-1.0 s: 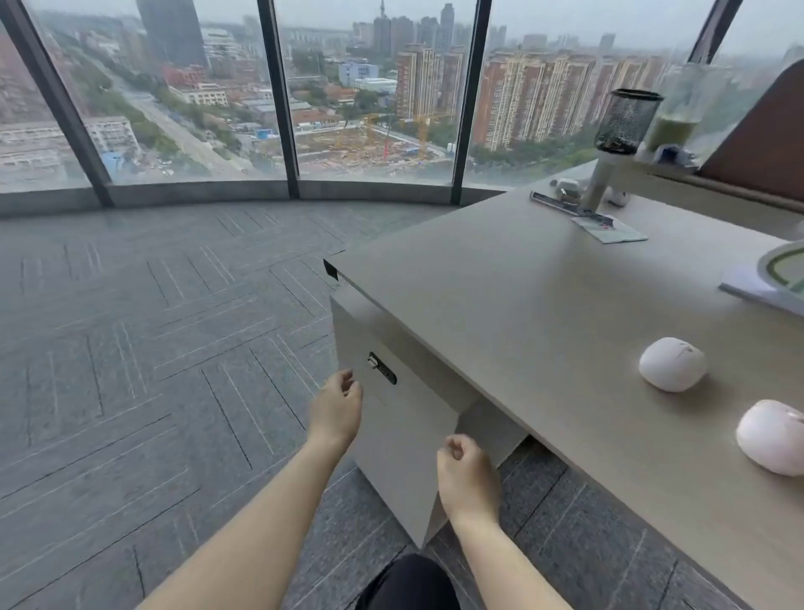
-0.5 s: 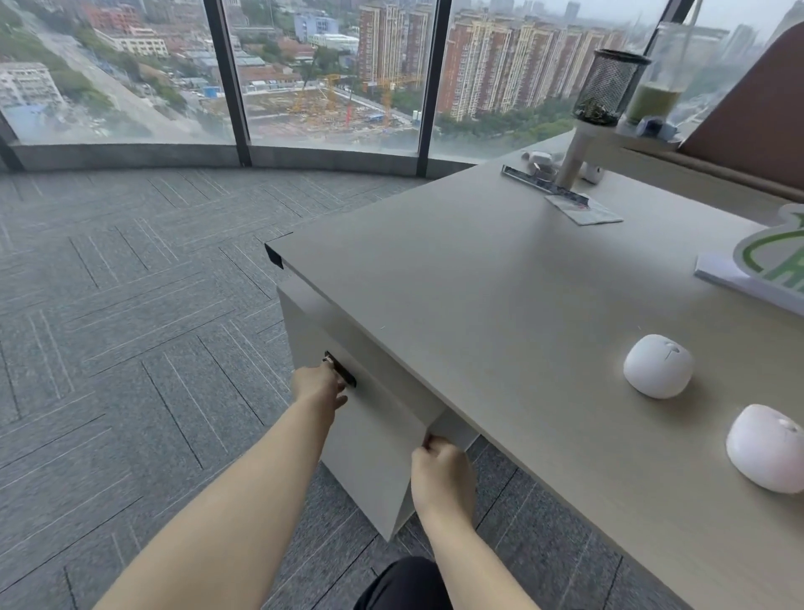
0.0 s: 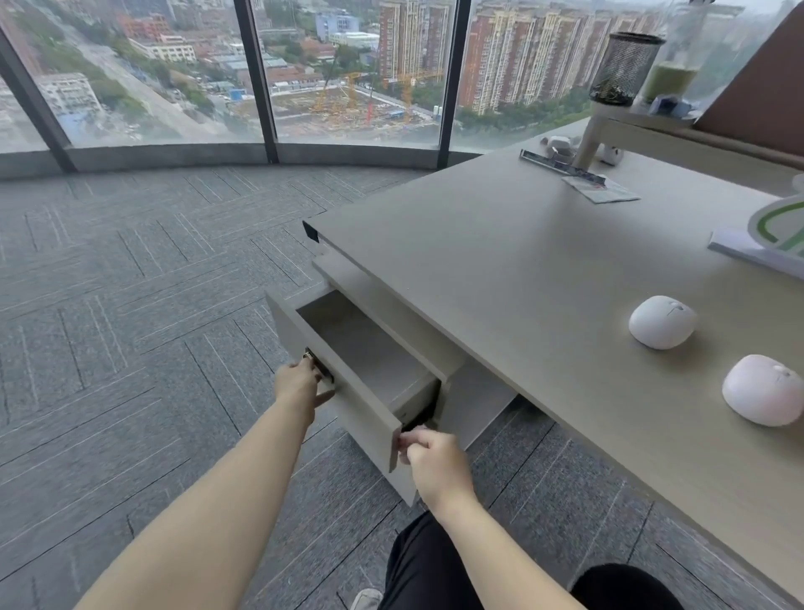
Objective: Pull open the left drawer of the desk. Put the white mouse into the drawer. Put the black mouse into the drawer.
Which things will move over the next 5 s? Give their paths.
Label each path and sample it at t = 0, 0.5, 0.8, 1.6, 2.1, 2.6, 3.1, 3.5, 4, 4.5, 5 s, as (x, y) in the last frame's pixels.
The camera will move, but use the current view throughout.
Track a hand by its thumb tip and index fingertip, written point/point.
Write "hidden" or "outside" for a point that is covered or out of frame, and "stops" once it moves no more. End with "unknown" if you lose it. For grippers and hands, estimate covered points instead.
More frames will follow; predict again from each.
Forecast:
beige desk drawer: (354, 365) (301, 413) (289, 420) (294, 414) stops
white mouse: (662, 322) (662, 322) (662, 322) (662, 322) (640, 314) (297, 347) (291, 375) (290, 378) stops
pinkish white mouse: (764, 390) (764, 390) (764, 390) (764, 390) (764, 393) (388, 363) (343, 384) (356, 394) stops
left hand: (310, 361)/(315, 364) (171, 444)/(188, 442) (138, 467)/(154, 466) (628, 336)/(625, 301) (646, 332)/(642, 290) (307, 360)/(283, 335) (304, 382)/(280, 377) (300, 342)/(299, 340) (666, 347)/(658, 326) outside outside
right hand: (410, 453)/(390, 448) (292, 579)/(253, 577) (254, 607)/(219, 603) (730, 380)/(759, 343) (745, 395)/(737, 374) (376, 373)/(379, 332) (347, 393)/(346, 365) (351, 354)/(349, 338) outside outside outside

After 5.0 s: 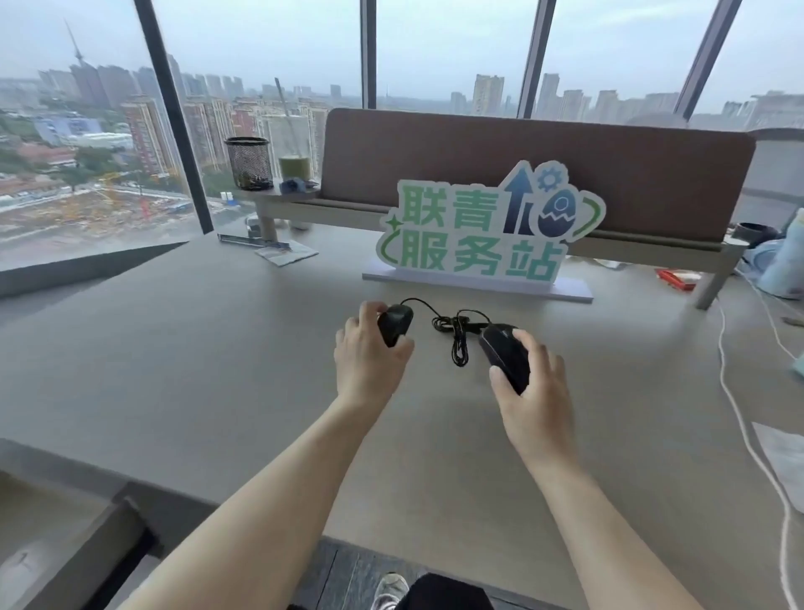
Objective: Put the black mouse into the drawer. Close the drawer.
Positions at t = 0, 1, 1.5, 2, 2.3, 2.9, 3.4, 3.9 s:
beige desk drawer: (50, 547) (50, 547) (50, 547) (50, 547) (50, 547) (47, 557) (97, 505) (128, 487)
black wired mouse: (394, 323) outside outside outside outside outside outside hidden
black wired mouse: (505, 355) outside outside outside outside outside hidden hidden
left hand: (402, 338)/(385, 311) outside outside outside outside outside outside (25, 505)/(43, 484)
right hand: (494, 372)/(514, 333) outside outside outside outside outside outside/(106, 561) (104, 518)/(176, 483)

